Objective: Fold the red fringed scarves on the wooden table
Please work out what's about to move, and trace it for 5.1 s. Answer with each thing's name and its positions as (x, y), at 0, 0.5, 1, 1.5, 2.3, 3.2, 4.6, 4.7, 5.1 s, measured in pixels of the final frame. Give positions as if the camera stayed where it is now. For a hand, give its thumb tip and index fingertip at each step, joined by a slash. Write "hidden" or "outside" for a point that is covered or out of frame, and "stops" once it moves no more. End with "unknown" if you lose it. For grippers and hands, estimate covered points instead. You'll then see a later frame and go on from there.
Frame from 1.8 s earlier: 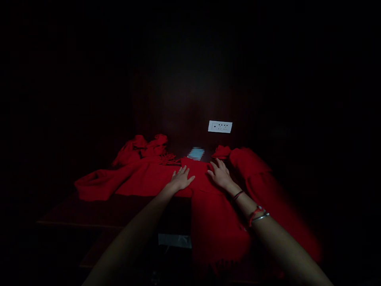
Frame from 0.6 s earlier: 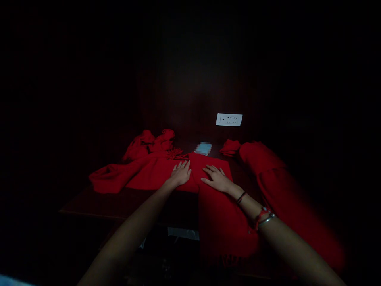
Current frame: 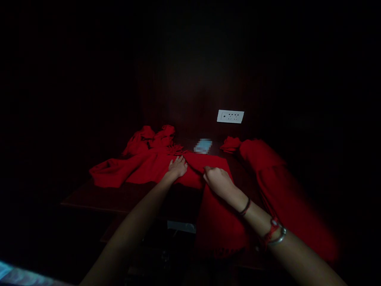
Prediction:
red fringed scarf: (198, 170) (201, 173) (210, 175) (211, 177) stops
left hand: (187, 163)/(185, 159) (197, 170)/(196, 162) (203, 179)/(204, 166) (205, 190)/(205, 169) unknown
right hand: (204, 174)/(204, 174) (204, 180)/(204, 170) (234, 196)/(232, 179) (242, 188)/(238, 180) (241, 183)/(240, 173) (237, 189)/(235, 177) (236, 186)/(241, 178) (237, 191)/(240, 182) (222, 186)/(222, 173)

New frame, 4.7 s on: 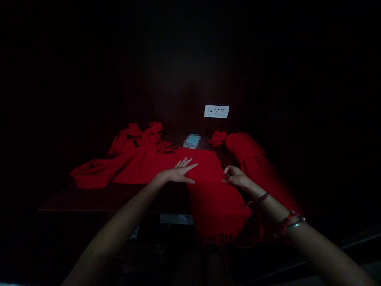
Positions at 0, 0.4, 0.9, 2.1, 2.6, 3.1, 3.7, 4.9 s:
red fringed scarf: (202, 169) (203, 170) (198, 169) (191, 163) (191, 163) (194, 163) (197, 164) (193, 164)
left hand: (194, 184)/(197, 165) (199, 180)/(199, 166) (195, 163)/(189, 154) (181, 156)/(183, 140) (186, 157)/(184, 148) (192, 163)/(186, 149) (196, 168)/(188, 157) (182, 162)/(184, 156)
right hand: (224, 180)/(226, 173) (210, 177)/(210, 166) (201, 163)/(203, 153) (195, 150)/(194, 149) (195, 152)/(192, 153) (197, 146)/(196, 147) (198, 161)/(200, 154) (191, 177)/(188, 178)

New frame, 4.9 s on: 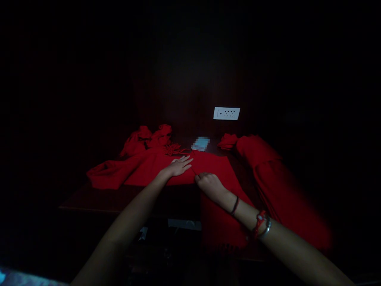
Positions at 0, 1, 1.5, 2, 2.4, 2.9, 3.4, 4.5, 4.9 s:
red fringed scarf: (201, 168) (199, 169) (202, 168) (204, 171) (203, 171) (200, 172) (202, 172) (195, 169) (177, 171)
left hand: (191, 166)/(193, 160) (188, 165)/(191, 159) (196, 172)/(196, 163) (202, 187)/(199, 166) (199, 193)/(198, 165) (197, 180)/(189, 162) (196, 182)/(188, 166) (134, 174)/(134, 159) (148, 150)/(148, 151)
right hand: (200, 182)/(197, 183) (199, 186)/(197, 186) (205, 195)/(200, 181) (209, 175)/(212, 164) (207, 180)/(210, 166) (203, 184)/(204, 170) unknown

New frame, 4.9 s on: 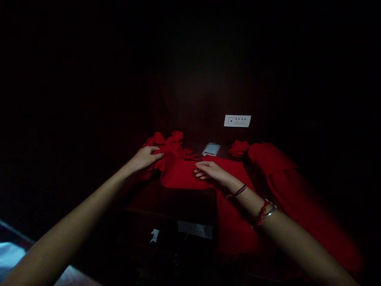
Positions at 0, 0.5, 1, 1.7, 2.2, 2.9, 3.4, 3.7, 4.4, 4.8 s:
red fringed scarf: (189, 176) (205, 181) (208, 181) (229, 184) (237, 187) (234, 186) (225, 185) (222, 180) (227, 180) (232, 180)
left hand: (164, 155)/(164, 155) (194, 176)/(191, 173) (183, 181)/(187, 179) (220, 161)/(221, 161) (206, 178)/(204, 165) (200, 186)/(214, 176) (207, 185)/(205, 167) (200, 182)/(200, 167) (211, 168)/(210, 160) (208, 172)/(208, 165)
right hand: (196, 165)/(194, 167) (214, 181)/(215, 176) (219, 177)/(223, 164) (236, 169)/(234, 157) (275, 150)/(271, 142) (251, 189)/(245, 191) (215, 164)/(215, 159) (217, 156)/(218, 154) (241, 172)/(241, 161) (273, 166)/(269, 168)

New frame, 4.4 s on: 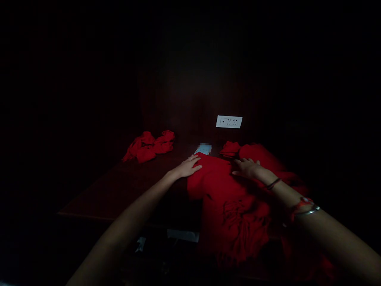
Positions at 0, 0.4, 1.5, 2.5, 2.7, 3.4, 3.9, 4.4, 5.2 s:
red fringed scarf: (219, 183) (223, 182) (208, 184) stops
left hand: (202, 170)/(202, 162) (199, 174)/(200, 167) (183, 168)/(185, 159) (183, 167)/(184, 159) (184, 170)/(184, 160) (186, 180)/(188, 163) (184, 187)/(191, 174) (184, 180)/(189, 166) (188, 173)/(190, 164)
right hand: (232, 174)/(233, 163) (263, 168)/(259, 169) (233, 163)/(230, 151) (236, 160)/(237, 161) (237, 160)/(238, 160) (222, 159)/(221, 153) (202, 191)/(198, 181) (204, 188)/(202, 177) (203, 189)/(198, 173)

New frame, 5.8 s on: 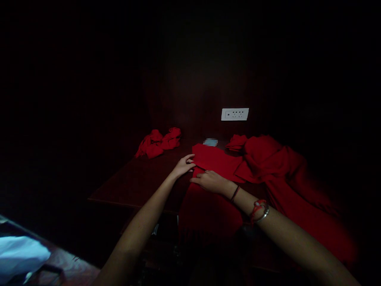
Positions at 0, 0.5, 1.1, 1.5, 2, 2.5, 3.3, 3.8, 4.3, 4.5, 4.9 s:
red fringed scarf: (213, 168) (211, 176) (216, 170) (215, 171) (214, 176) (210, 179) (212, 179) (209, 178) (202, 165) (205, 168) (205, 168)
left hand: (195, 165)/(195, 156) (196, 172)/(201, 164) (202, 167)/(202, 168) (202, 171)/(202, 169) (198, 177)/(202, 169) (193, 183)/(195, 188) (196, 186)/(207, 187) (191, 220)/(202, 217) unknown
right hand: (199, 182)/(192, 181) (216, 168)/(213, 168) (219, 155)/(220, 155) (216, 156)/(217, 156) (213, 167)/(208, 165) (211, 179)/(204, 175) (223, 187)/(219, 187) (224, 203)/(216, 203) (217, 158)/(216, 154) (223, 179)/(214, 175) (221, 176)/(218, 176)

